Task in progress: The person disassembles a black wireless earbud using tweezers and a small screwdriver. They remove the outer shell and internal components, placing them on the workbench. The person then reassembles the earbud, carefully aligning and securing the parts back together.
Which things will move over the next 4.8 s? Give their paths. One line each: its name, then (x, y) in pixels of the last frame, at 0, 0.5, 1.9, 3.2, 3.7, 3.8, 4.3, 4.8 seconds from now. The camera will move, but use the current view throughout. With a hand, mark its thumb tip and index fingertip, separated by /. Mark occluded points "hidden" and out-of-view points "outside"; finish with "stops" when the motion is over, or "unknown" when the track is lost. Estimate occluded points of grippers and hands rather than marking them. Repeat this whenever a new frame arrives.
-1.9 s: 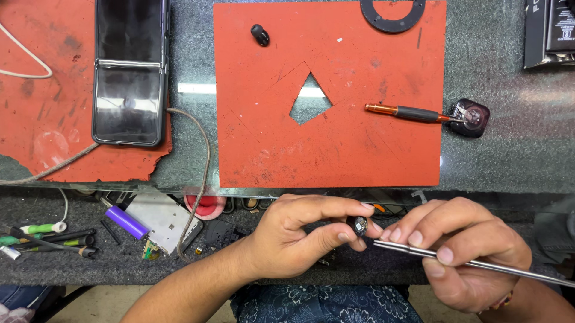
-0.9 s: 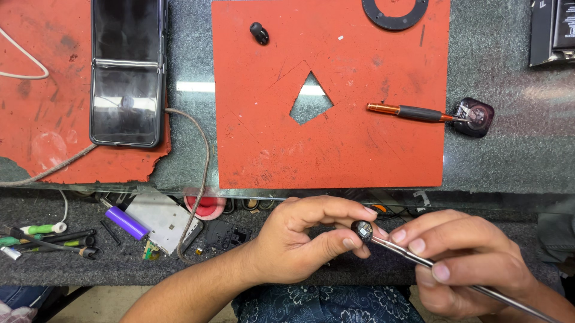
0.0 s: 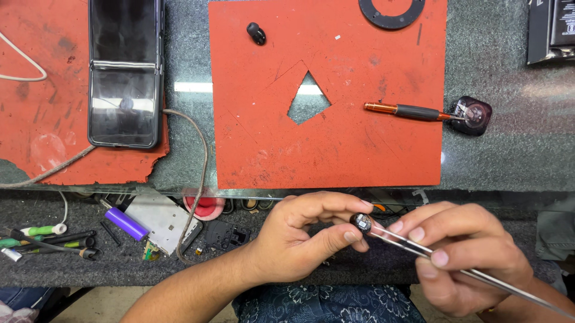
metal tweezers: (467, 271) (454, 268) (484, 190) (447, 214) (456, 212) (456, 211) (457, 214) (454, 209)
black earbud shell with stem: (358, 220) (366, 230) (290, 140) (285, 130) stops
small black earbud circuit module: (362, 223) (372, 232) (401, 211) hidden (375, 226) (373, 227) (367, 229) (372, 233)
left hand: (352, 234)/(369, 209) (361, 246)/(372, 216) (299, 161)/(295, 138) (363, 244)/(362, 224) (359, 242)/(361, 223) (357, 242)/(360, 222) (351, 239)/(362, 216) (356, 249)/(367, 222)
right hand: (423, 257)/(442, 250) (387, 241)/(390, 225) (420, 207)/(411, 203) (379, 233)/(372, 221) (388, 228)/(377, 220) stops

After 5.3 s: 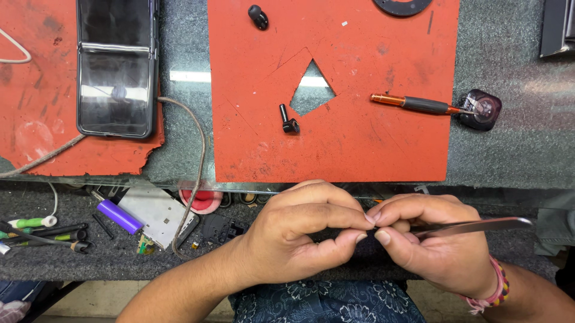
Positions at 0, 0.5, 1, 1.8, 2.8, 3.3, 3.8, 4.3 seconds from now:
metal tweezers: (458, 228) (465, 253) (460, 252) (438, 255) (443, 234) (442, 208) (453, 204) (458, 235)
left hand: (358, 240)/(365, 222) (356, 240)/(360, 232) (361, 243)/(358, 225) (363, 235)/(359, 205) (363, 239)/(352, 203) (360, 233)/(359, 204) (358, 234)/(367, 195) (362, 235)/(369, 217)
right hand: (383, 232)/(380, 220) (381, 236)/(384, 219) (384, 234)/(383, 215) (378, 223)/(378, 213) (380, 234)/(384, 228) (387, 236)/(386, 236) (391, 226)/(384, 220) (382, 232)/(384, 215)

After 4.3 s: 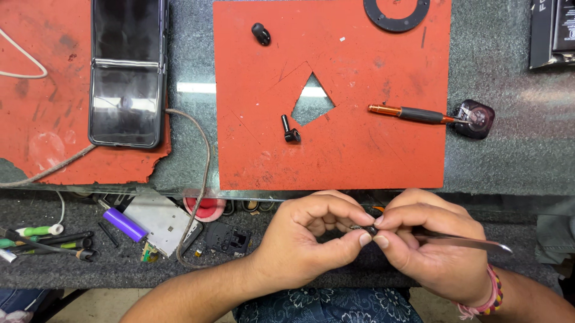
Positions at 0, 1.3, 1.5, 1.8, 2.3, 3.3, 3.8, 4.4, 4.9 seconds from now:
metal tweezers: (454, 240) (427, 270) (429, 272) (428, 273) (415, 272) (403, 274) (466, 247) (463, 266) (417, 259)
small black earbud circuit module: (369, 230) (358, 219) (357, 220) (357, 221) (355, 221) (355, 220) (360, 227) (357, 226) (362, 232)
left hand: (361, 240)/(368, 222) (354, 229)/(362, 211) (353, 229)/(361, 214) (353, 230)/(361, 216) (349, 228)/(359, 217) (348, 228)/(352, 216) (350, 235)/(359, 217) (349, 235)/(351, 221) (357, 242)/(353, 221)
right hand: (381, 238)/(382, 221) (390, 264)/(411, 269) (389, 261)/(411, 270) (387, 260)/(410, 270) (379, 260)/(400, 271) (364, 256)/(372, 262) (415, 239)/(421, 234) (468, 272)/(438, 240) (372, 233)/(378, 221)

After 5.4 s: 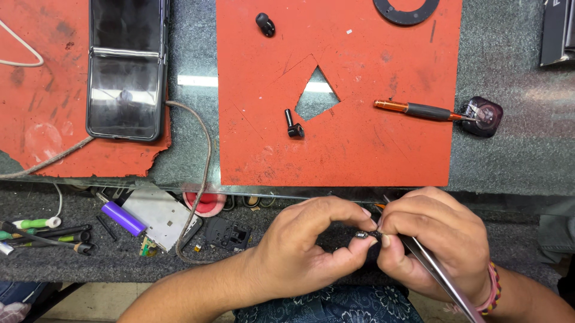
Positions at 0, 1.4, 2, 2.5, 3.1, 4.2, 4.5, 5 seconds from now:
metal tweezers: (431, 265) (475, 254) (476, 255) (469, 271) (461, 269) (438, 293) (439, 298) (438, 299)
small black earbud circuit module: (367, 234) hidden hidden (373, 235) (363, 236) (378, 258) stops
left hand: (368, 244)/(361, 217) (367, 241)/(375, 225) (371, 247)/(380, 226) (371, 245)/(370, 226) (365, 253)/(364, 227) (369, 277)/(380, 249) (367, 275)/(378, 254) (368, 274)/(376, 252)
right hand: (378, 232)/(386, 227) (383, 235)/(378, 221) (385, 232)/(384, 223) (385, 238)/(389, 228) (400, 245)/(406, 238) (383, 277)/(394, 262) (379, 271)/(394, 264) (380, 269)/(395, 264)

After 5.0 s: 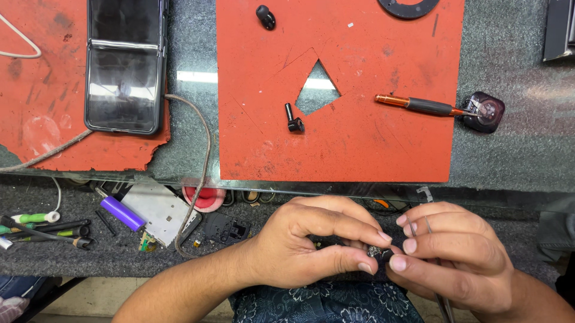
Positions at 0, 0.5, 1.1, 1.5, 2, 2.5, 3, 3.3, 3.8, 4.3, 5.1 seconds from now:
metal tweezers: (439, 294) (440, 274) (434, 270) (439, 270) (443, 288) (442, 285) (441, 287) (435, 292) (434, 292) (419, 277) (448, 258)
small black earbud circuit module: (378, 253) (378, 242) (379, 236) (373, 229) (365, 225) (366, 226) (367, 232) (369, 241) (370, 245) (366, 239) (373, 238)
left hand: (369, 270)/(376, 248) (368, 260)/(381, 231) (369, 251)/(380, 229) (362, 236)/(374, 229) (358, 226)/(367, 225) (358, 229)/(370, 227) (361, 242)/(374, 232) (362, 252)/(370, 242) (363, 256)/(375, 242) (363, 251)/(371, 235) (367, 251)/(376, 237)
right hand: (381, 265)/(396, 259) (384, 245)/(403, 235) (383, 246)/(392, 234) (389, 250)/(397, 234) (405, 269)/(430, 260) (395, 258)/(413, 250) (391, 265)/(409, 258) (388, 272)/(404, 267) (387, 273)/(405, 273) (380, 263)/(391, 264) (412, 224)/(406, 206)

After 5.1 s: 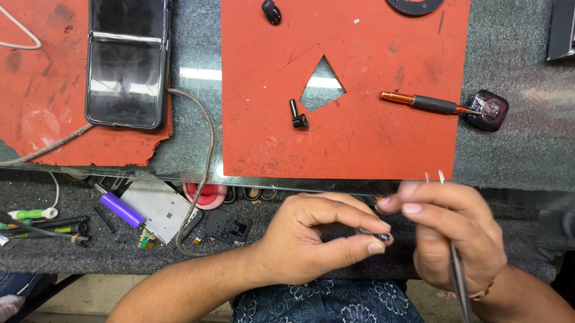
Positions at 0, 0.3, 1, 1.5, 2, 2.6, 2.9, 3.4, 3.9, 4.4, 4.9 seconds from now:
metal tweezers: (454, 256) (436, 256) (428, 259) (424, 258) (421, 257) (419, 260) (415, 260) (415, 261) (433, 256) (435, 260) (430, 262)
small black earbud circuit module: (378, 236) (375, 228) (378, 225) (381, 216) (374, 206) (376, 215) (374, 216) (372, 213) (373, 198) (376, 212) (378, 220)
left hand: (372, 249)/(381, 234) (370, 242)/(375, 225) (369, 234)/(356, 209) (371, 228)/(371, 210) (363, 220)/(366, 207) (370, 230)/(370, 216) (371, 233)/(366, 212) (364, 228)/(366, 209) (360, 213)/(367, 199) (371, 230)/(372, 210) (370, 236)/(375, 218)
right hand: (418, 221)/(411, 204) (389, 226)/(396, 212) (384, 224)/(391, 219) (386, 216)/(393, 212) (379, 218)/(381, 203) (379, 220)/(389, 212) (377, 222)/(386, 216) (376, 217)/(381, 214) (377, 216)/(384, 197) (384, 218)/(389, 210) (379, 228)/(389, 220)

